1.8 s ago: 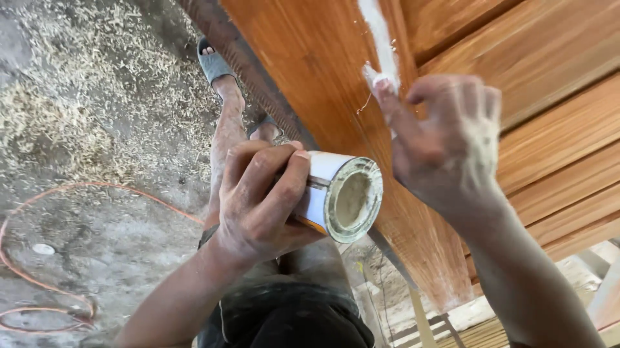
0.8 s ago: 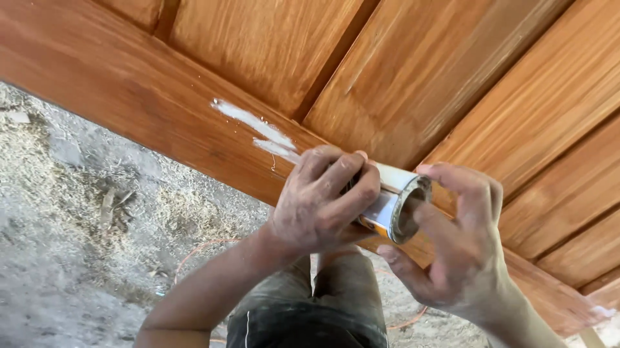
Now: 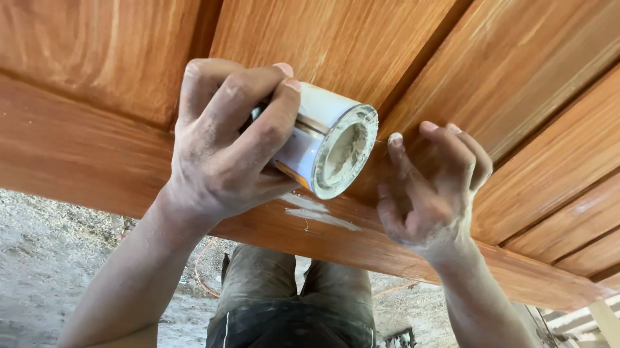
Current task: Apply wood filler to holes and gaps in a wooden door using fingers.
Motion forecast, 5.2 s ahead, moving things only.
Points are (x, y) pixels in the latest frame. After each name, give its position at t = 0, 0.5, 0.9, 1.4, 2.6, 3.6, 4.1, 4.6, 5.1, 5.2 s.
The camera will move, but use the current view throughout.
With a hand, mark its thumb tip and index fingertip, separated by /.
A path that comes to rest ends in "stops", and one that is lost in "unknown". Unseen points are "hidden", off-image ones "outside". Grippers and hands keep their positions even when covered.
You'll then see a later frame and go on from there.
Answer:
small open can of wood filler: (320, 139) (315, 134) (314, 133) (315, 132) outside outside hidden hidden hidden hidden
left hand: (315, 149)/(293, 93) (339, 153)/(294, 76) (336, 151)/(293, 74) (335, 147)/(291, 73) outside unknown
right hand: (387, 186)/(393, 142) (396, 185)/(401, 142) (423, 141)/(436, 91) (434, 132)/(434, 83) outside outside outside outside outside outside

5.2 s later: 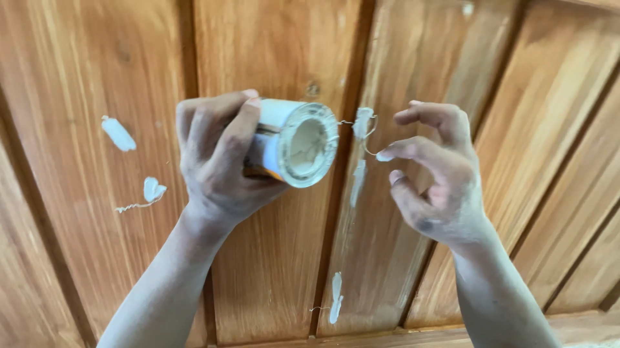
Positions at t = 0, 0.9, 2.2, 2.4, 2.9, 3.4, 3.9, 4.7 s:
small open can of wood filler: (293, 141) (295, 154) (296, 155) (295, 153) (294, 151) (278, 145) (279, 142) (274, 148)
left hand: (312, 149)/(260, 103) (309, 173)/(270, 105) (314, 168)/(270, 114) (310, 165)/(267, 109) (310, 164)/(266, 114) (301, 159)/(244, 114) (288, 159)/(239, 127) (285, 166)/(230, 130)
right hand: (401, 177)/(386, 156) (502, 23)/outside (432, 14)/outside (501, 40)/outside (493, 89)/(461, 85) (414, 149)/(380, 121) (399, 147)/(363, 152) (369, 182)/(351, 170)

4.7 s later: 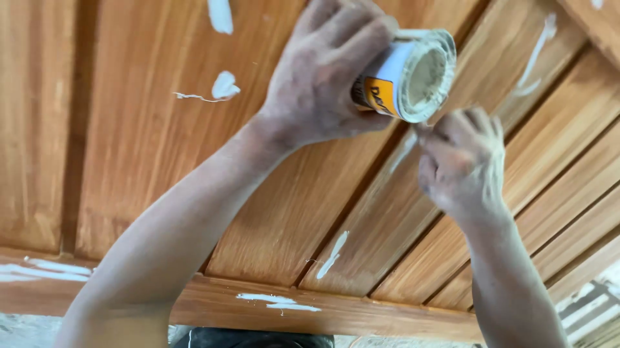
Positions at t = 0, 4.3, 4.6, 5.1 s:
small open can of wood filler: (407, 75) hidden (407, 72) (457, 285)
right hand: (429, 148)/(420, 132) (470, 154)/(484, 104) (422, 198)/(408, 167) (466, 329)/(495, 309)

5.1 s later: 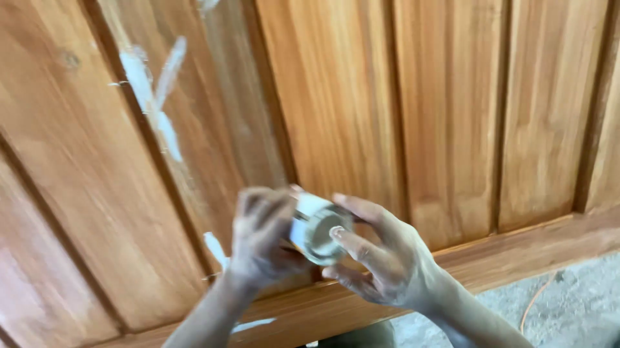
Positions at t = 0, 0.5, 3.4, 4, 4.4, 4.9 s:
small open can of wood filler: (318, 228) (514, 258) hidden hidden outside outside
left hand: (315, 236)/(294, 201) (502, 273)/(499, 235) unknown
right hand: (330, 278)/(340, 234) (517, 287)/(515, 255) (505, 25)/(474, 18) (506, 21)/(474, 4) (494, 30)/(473, 22) (392, 10)/outside

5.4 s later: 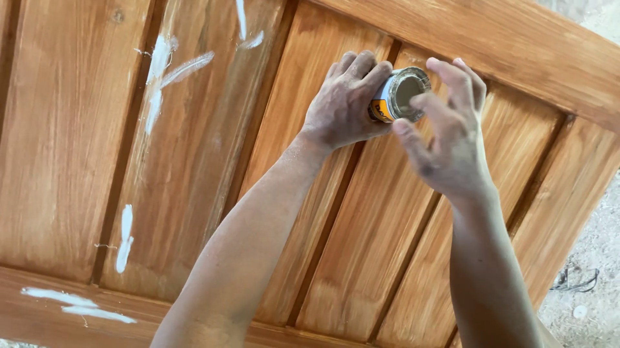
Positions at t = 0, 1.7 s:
left hand: (398, 121)/(391, 70) (382, 117)/(379, 61)
right hand: (394, 119)/(417, 112) outside

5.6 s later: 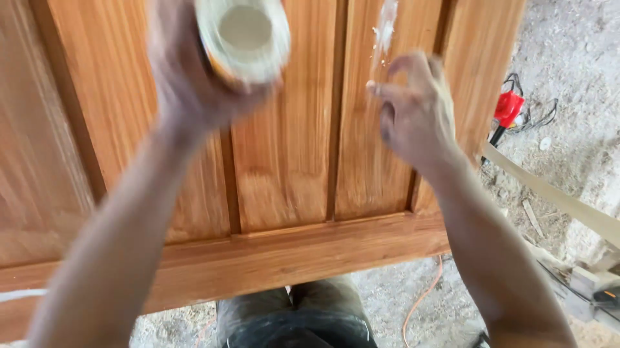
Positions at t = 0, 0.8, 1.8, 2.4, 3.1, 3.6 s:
small open can of wood filler: (242, 41) (306, 255) (89, 337) outside outside (217, 335)
left hand: (275, 64)/outside (304, 272)/(292, 239) (109, 337)/(57, 336) outside outside (219, 318)/(185, 339)
right hand: (391, 102)/(372, 83) (297, 290)/(312, 245) outside/(68, 344) (30, 300)/(14, 284) (130, 297)/(111, 297) (239, 276)/(222, 275)

